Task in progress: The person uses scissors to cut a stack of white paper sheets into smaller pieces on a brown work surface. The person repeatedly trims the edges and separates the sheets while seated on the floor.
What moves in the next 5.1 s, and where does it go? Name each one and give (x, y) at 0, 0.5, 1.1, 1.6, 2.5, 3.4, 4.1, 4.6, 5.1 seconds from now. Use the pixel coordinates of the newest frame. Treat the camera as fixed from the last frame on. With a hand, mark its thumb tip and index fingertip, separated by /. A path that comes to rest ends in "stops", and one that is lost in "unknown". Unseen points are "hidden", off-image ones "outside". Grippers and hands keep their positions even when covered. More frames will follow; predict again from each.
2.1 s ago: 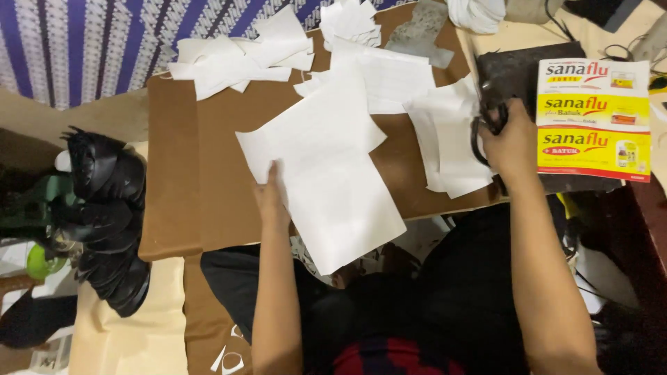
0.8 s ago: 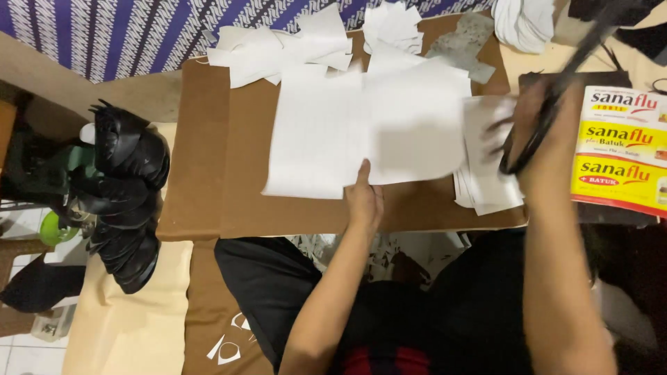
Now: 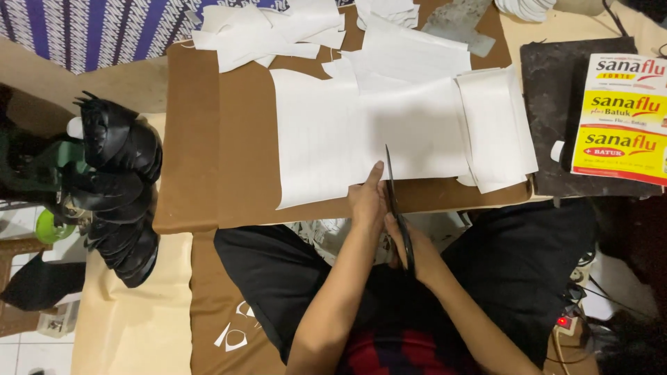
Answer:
large black scissors: (398, 214) (396, 217) (396, 206) (398, 187) (397, 161) (479, 172) (473, 189) (464, 186) (426, 176)
white paper sheet: (369, 135) (369, 137) (372, 147) (371, 153) (366, 156) (324, 146) (305, 136) (354, 136) (345, 157)
rectangular white paper offcut: hidden hidden hidden hidden hidden (429, 150) (399, 211) (398, 256) hidden
left hand: (382, 168)/(371, 183) (383, 170)/(373, 185) (386, 174)/(380, 189) (388, 180)/(383, 190) (386, 183)/(379, 192) (349, 157)/(355, 158) (307, 165)/(304, 163) (315, 189)/(313, 174) (379, 183)/(369, 173)
right hand: (382, 205)/(382, 213) (382, 216)/(386, 246) (383, 205)/(385, 240) (386, 180)/(385, 219) (378, 157)/(381, 198) (452, 185)/(472, 203) (445, 231)/(456, 209) (449, 200)/(444, 204) (380, 188)/(400, 174)

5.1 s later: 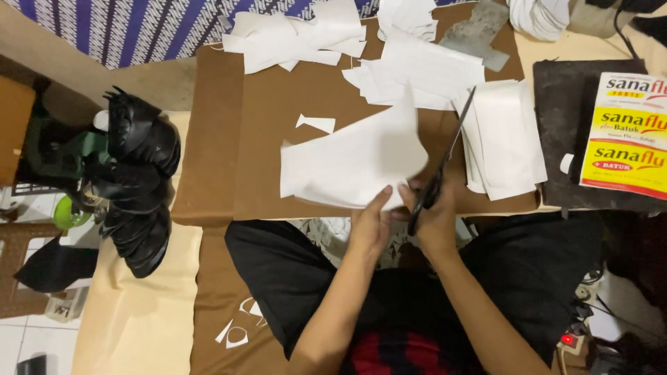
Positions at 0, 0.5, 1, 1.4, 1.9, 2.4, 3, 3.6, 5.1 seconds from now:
large black scissors: (438, 175) (417, 227) (413, 231) (405, 222) (411, 227) (401, 215) (399, 202) (431, 166) (412, 247)
white paper sheet: (360, 156) (354, 153) (360, 168) (363, 175) (360, 173) (366, 182) (360, 191) (334, 159) (378, 132)
left hand: (391, 182)/(381, 173) (390, 205)/(379, 202) (392, 216)/(375, 202) (378, 209)/(361, 198) (357, 209)/(351, 197) (380, 215)/(373, 208) (377, 230)/(373, 220) (309, 179)/(296, 174) (359, 169)/(342, 129)
right hand: (394, 184)/(413, 173) (405, 229)/(405, 259) (408, 228)/(407, 271) (412, 214)/(395, 256) (404, 227)/(417, 266) (400, 203)/(387, 251) (397, 194)/(389, 240) (416, 193)/(438, 189) (417, 270)/(406, 272)

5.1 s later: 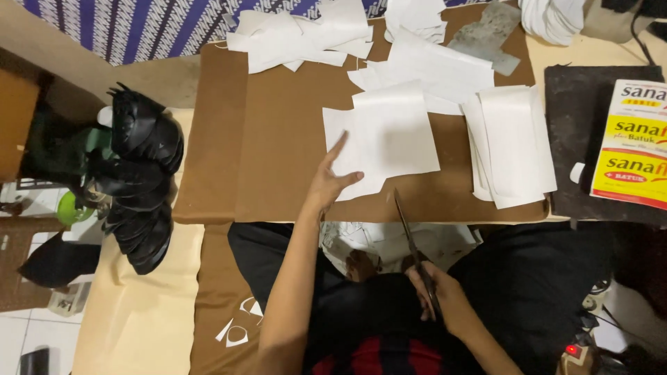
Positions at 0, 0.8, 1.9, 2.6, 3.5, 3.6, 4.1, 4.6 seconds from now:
large black scissors: (416, 255) (399, 241) (397, 241) (394, 252) (389, 217) (388, 214) (386, 193) (379, 181)
white paper sheet: (384, 138) (388, 152) (394, 163) (384, 177) (393, 182) (392, 181) (397, 173) (403, 157)
left hand: (364, 174)/(347, 133) (370, 189)/(358, 161) (373, 206)/(363, 174) (362, 190)/(349, 164) (372, 202)/(360, 170) (372, 201)/(360, 169) (372, 201)/(361, 168) (365, 193)/(355, 162)
right hand: (421, 279)/(409, 280) (394, 241)/(386, 263) (392, 242)/(387, 274) (382, 255)/(387, 274) (380, 205)/(376, 245) (378, 200)/(372, 239) (375, 179)/(360, 209) (374, 173)/(377, 214)

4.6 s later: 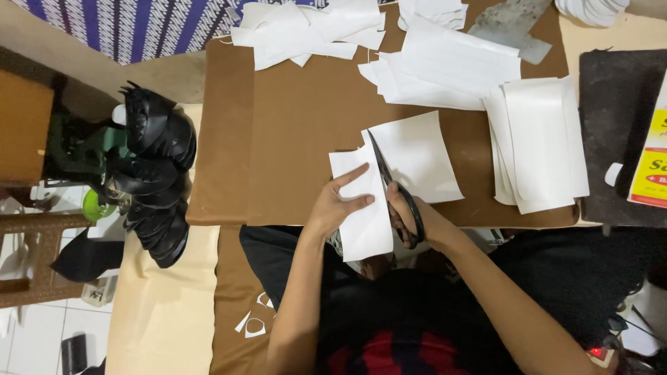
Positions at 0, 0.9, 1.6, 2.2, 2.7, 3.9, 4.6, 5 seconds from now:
large black scissors: (391, 187) (538, 165) (531, 127) (475, 180) (501, 189) (442, 281) (433, 286) (433, 277)
white paper sheet: (417, 161) (410, 166) (390, 139) (450, 169) (416, 168) (428, 156) (431, 160) (433, 164)
narrow white paper panel: (361, 205) (488, 165) (505, 140) hidden hidden hidden hidden hidden
stack of rectangular white paper pieces: (538, 144) (538, 144) (512, 150) (433, 185) (421, 181) (430, 175) stops
left hand: (376, 200)/(366, 167) (407, 177)/(371, 161) (390, 149)/(382, 146) (435, 162)/(419, 161) (402, 165)/(398, 160) (406, 198)/(406, 186) (412, 208)/(411, 183) (416, 217)/(409, 183)
right hand: (386, 180)/(390, 220) (501, 182)/(527, 169) (517, 167)/(544, 148) (460, 179)/(476, 169) (468, 194)/(486, 212) (434, 295)/(426, 295) (424, 296)/(415, 294) (421, 277)/(424, 303)

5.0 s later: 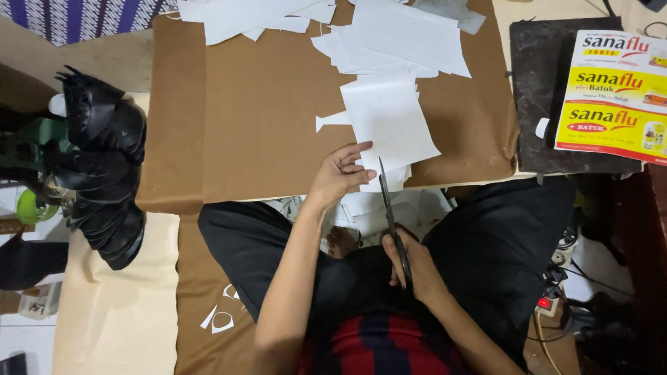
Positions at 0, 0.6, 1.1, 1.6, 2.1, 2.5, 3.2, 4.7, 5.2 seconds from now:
white paper sheet: (389, 123) (398, 131) (396, 132) (398, 132) (398, 132) (397, 132) (399, 133) (401, 141) (399, 139)

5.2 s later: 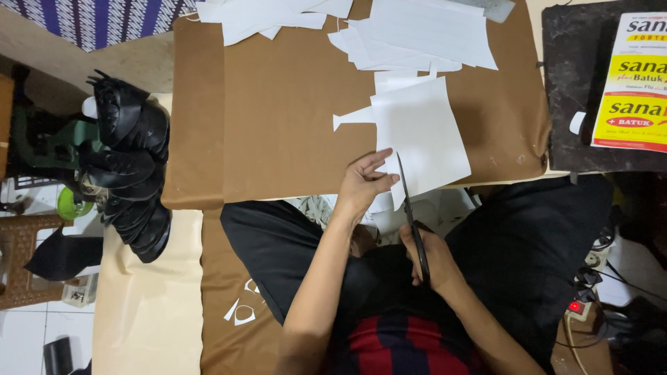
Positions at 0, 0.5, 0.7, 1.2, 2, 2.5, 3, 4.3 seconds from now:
large black scissors: (412, 221) (412, 223) (412, 223) (412, 216) (412, 213) (412, 213) (413, 212) (411, 204)
white paper sheet: (419, 136) (419, 137) (422, 141) (424, 147) (423, 149) (425, 151) (428, 151) (431, 152)
left hand: (400, 179)/(390, 152) (398, 174)/(386, 146) (396, 171)/(388, 145) (400, 174)/(390, 148) (393, 168)/(387, 147) (398, 170)/(390, 145) (398, 170)/(391, 145) (395, 160)/(387, 136)
right hand: (401, 220)/(407, 258) (398, 222)/(406, 259) (398, 223)/(404, 261) (398, 215)/(404, 252) (405, 216)/(403, 250) (404, 210)/(406, 250) (402, 210)/(406, 251) (401, 199)/(401, 240)

